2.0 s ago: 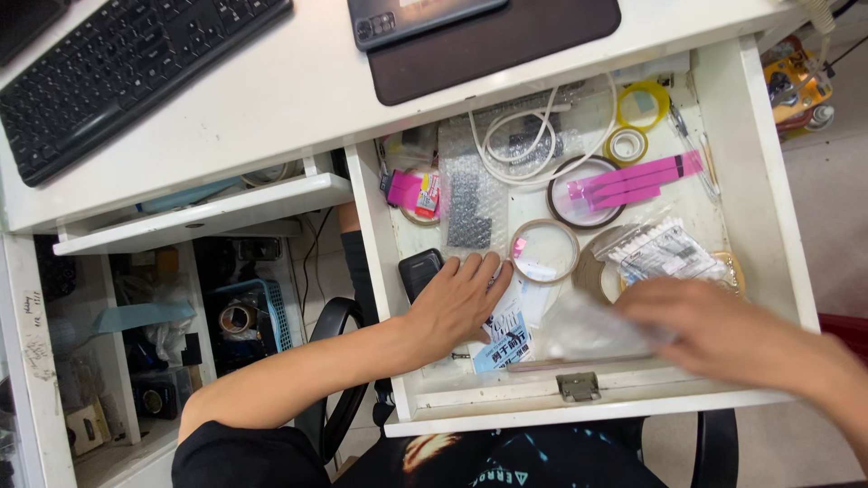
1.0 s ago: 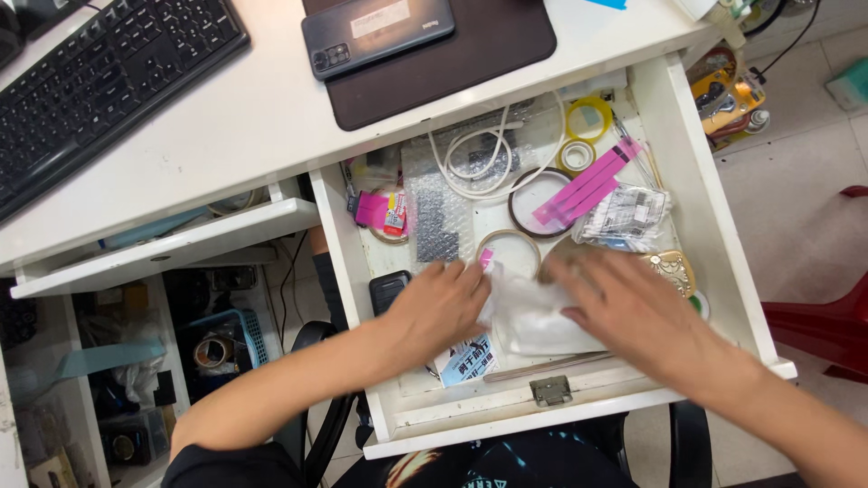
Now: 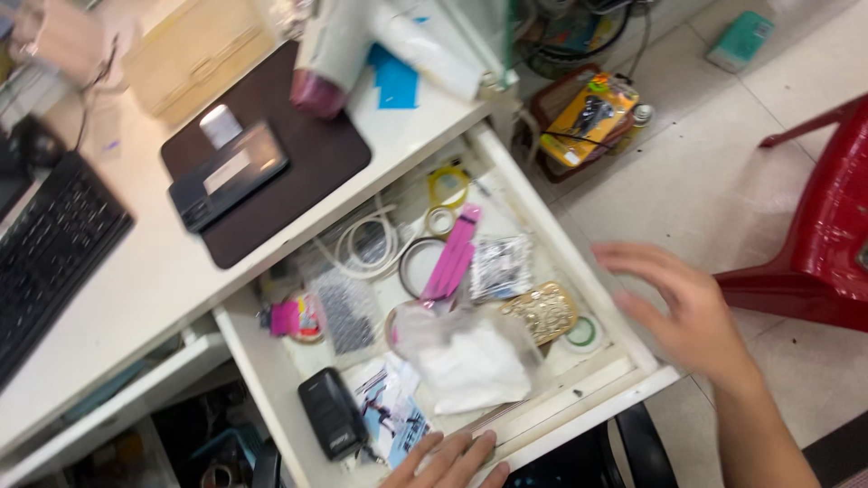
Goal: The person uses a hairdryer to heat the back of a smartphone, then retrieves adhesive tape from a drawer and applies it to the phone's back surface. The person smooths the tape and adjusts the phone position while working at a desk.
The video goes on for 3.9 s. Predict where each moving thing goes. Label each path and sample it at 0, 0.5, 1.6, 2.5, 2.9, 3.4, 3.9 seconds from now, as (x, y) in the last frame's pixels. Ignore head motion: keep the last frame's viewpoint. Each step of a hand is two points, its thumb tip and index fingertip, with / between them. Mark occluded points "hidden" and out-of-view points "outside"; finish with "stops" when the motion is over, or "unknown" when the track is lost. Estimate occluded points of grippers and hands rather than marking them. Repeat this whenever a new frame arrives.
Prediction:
white desk drawer: (441, 325) (430, 300) (437, 237) stops
left hand: (471, 473)/(488, 446) (401, 381)/(403, 363) unknown
right hand: (611, 295)/(600, 259) (531, 159)/(532, 144) (523, 38)/(529, 17) (514, 47)/(517, 38) (515, 24)/(526, 16) (522, 42)/(516, 35) (525, 46)/(507, 38)

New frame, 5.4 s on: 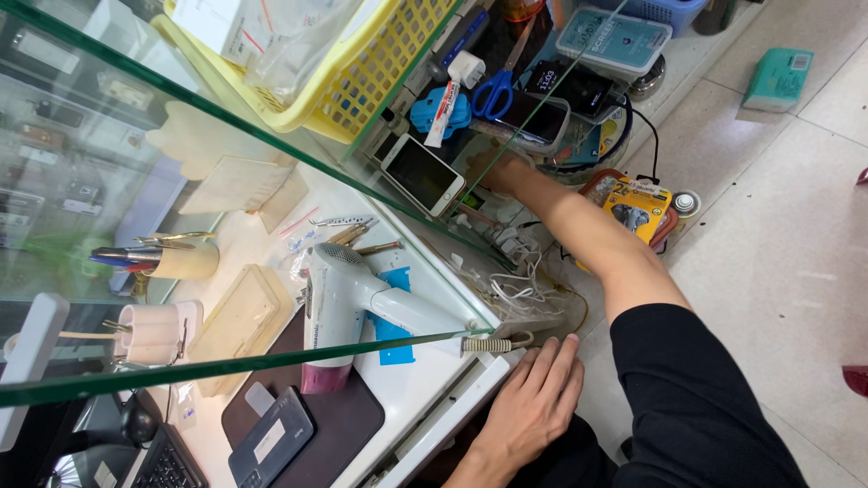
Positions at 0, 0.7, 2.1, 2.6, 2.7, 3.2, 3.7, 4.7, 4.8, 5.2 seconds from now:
dark blue smartphone: (271, 441) (271, 441) (215, 473) stops
left hand: (564, 397)/(571, 359) (525, 474)/(530, 444) (236, 481)/(211, 466) (232, 473)/(214, 467) stops
right hand: (486, 182)/(471, 181) (484, 165)/(483, 161) unknown

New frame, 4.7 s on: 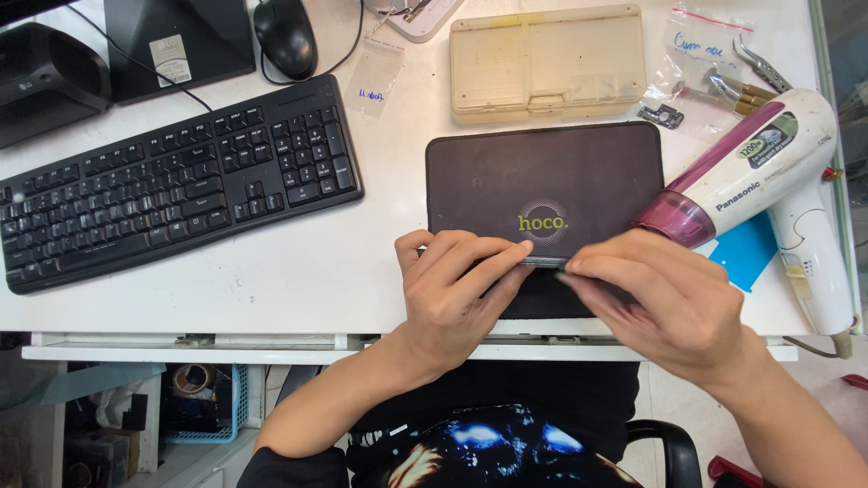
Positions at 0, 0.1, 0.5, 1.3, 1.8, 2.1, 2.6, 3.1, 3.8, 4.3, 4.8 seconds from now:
small square metal shim: hidden hidden hidden hidden hidden (555, 285) (551, 283) (550, 284) (552, 273) (529, 283) hidden
right hand: (567, 270)/(579, 252) (561, 278)/(573, 238) (576, 271)/(588, 263) (611, 252)/(618, 250) (549, 279)/(545, 243) (568, 283)/(571, 273) (554, 285)/(562, 273) (556, 291)/(561, 276) (572, 277)/(565, 261) (547, 281)/(543, 267) (540, 281)/(541, 261)

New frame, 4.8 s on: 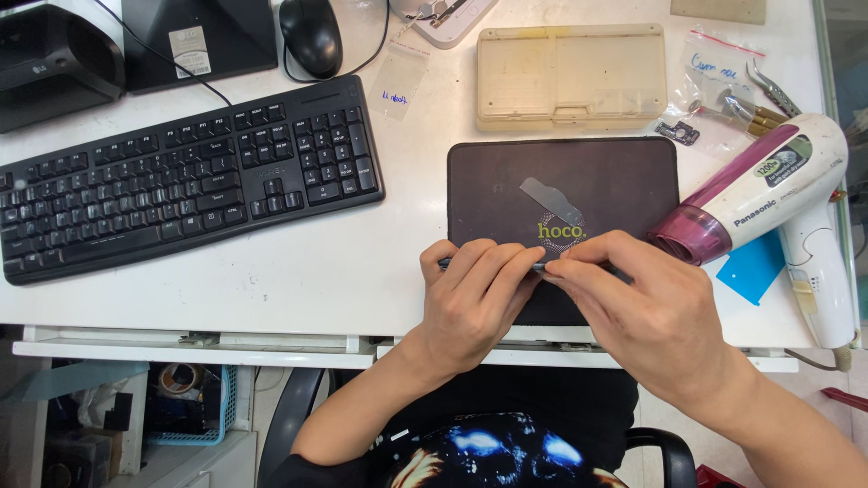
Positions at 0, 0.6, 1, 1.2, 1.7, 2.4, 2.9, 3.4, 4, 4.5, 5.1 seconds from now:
long thin metal pry blade: (551, 201) (551, 201) (551, 201) (551, 201) (539, 187) (542, 188) (696, 213) (634, 298) (633, 300) (622, 306) (610, 302)
left hand: (540, 274)/(534, 249) (550, 293)/(534, 245) (542, 284)/(535, 259) (545, 281)/(537, 262) (547, 277)/(535, 263) (547, 281)/(535, 265) (549, 279)/(536, 264) (558, 283)/(543, 264) (556, 282)/(540, 264) stops
right hand: (556, 281)/(559, 262) (556, 282)/(553, 253) (590, 297)/(573, 233) (552, 194)/(561, 166) (537, 195)/(552, 183) (537, 201)/(543, 185) (634, 206)/(631, 189) (598, 290)/(609, 284) (595, 289)/(604, 285) (594, 291)/(599, 291) (587, 283)/(597, 283)

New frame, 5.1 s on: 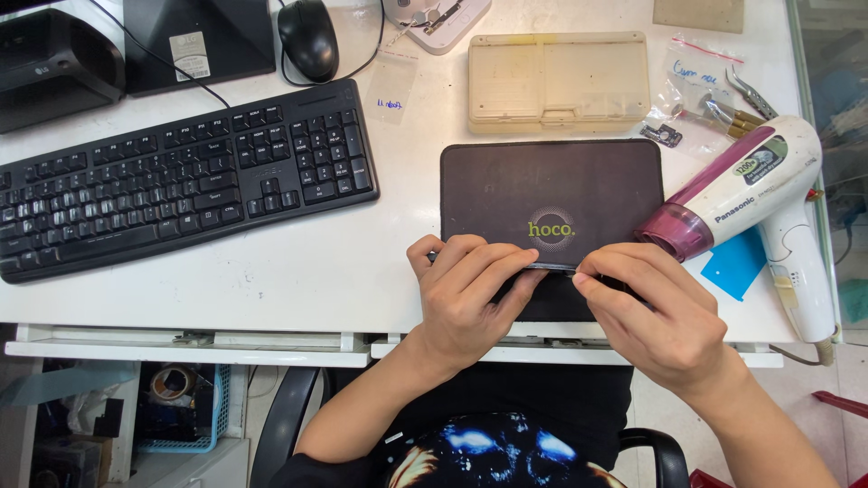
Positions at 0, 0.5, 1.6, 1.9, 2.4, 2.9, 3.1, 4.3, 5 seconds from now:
dark blue smartphone: (534, 267) (534, 267) (533, 273) (540, 278) (525, 294) (475, 290) (462, 281) (482, 267) (482, 265)
long thin metal pry blade: (605, 281) (600, 276) (627, 277) (627, 286) (639, 285) (596, 297) (581, 304) (573, 313) (568, 317)
small square metal shim: hidden hidden hidden hidden (425, 216) (404, 218) stops
left hand: (545, 274)/(531, 256) (543, 275)/(528, 258) (538, 279)/(531, 260) (535, 280)/(530, 268) (425, 227)/(418, 227) (446, 302)/(449, 259) (478, 296)/(460, 270) (501, 275)/(487, 248) (499, 270)/(490, 248)
right hand: (580, 276)/(589, 275) (574, 279)/(582, 271) (575, 288)/(626, 207) (577, 285)/(623, 205) (603, 313)/(661, 239) (556, 327)/(609, 267) (562, 348)/(597, 271) (545, 308)/(546, 313) (537, 315)/(545, 324)

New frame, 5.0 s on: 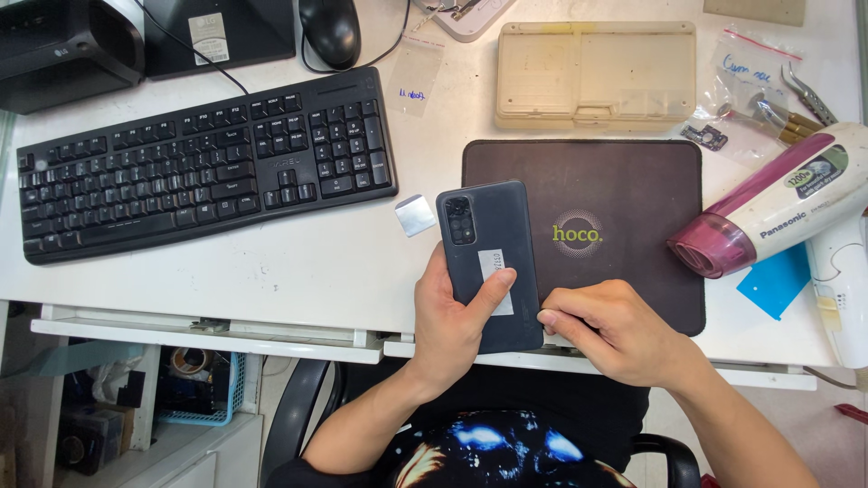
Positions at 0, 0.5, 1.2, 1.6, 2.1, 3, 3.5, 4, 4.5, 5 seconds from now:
dark blue smartphone: (490, 267) (486, 262) (483, 258) (488, 260) (486, 259) (481, 257) (480, 255) (485, 256) (481, 252) (491, 256)
long thin metal pry blade: (580, 323) (576, 315) (577, 321) (574, 326) (569, 325) (571, 332) (577, 331) (574, 335) (568, 338) (588, 340)
left hand: (507, 273)/(499, 248) (503, 267)/(496, 240) (497, 258)/(493, 245) (501, 261)/(496, 246) (497, 260)/(493, 248) (493, 259)/(488, 248) (490, 255)/(489, 240) (497, 258)/(492, 247) (490, 257)/(487, 246) (502, 256)/(498, 232)
right hand: (547, 319)/(555, 329) (544, 319)/(551, 323) (545, 318)/(545, 318) (542, 325)/(545, 331) (540, 326)/(543, 329) (539, 329)/(540, 331) (543, 325)/(541, 330) (542, 328)/(543, 339) (545, 326)/(541, 345) (556, 328)/(555, 341)

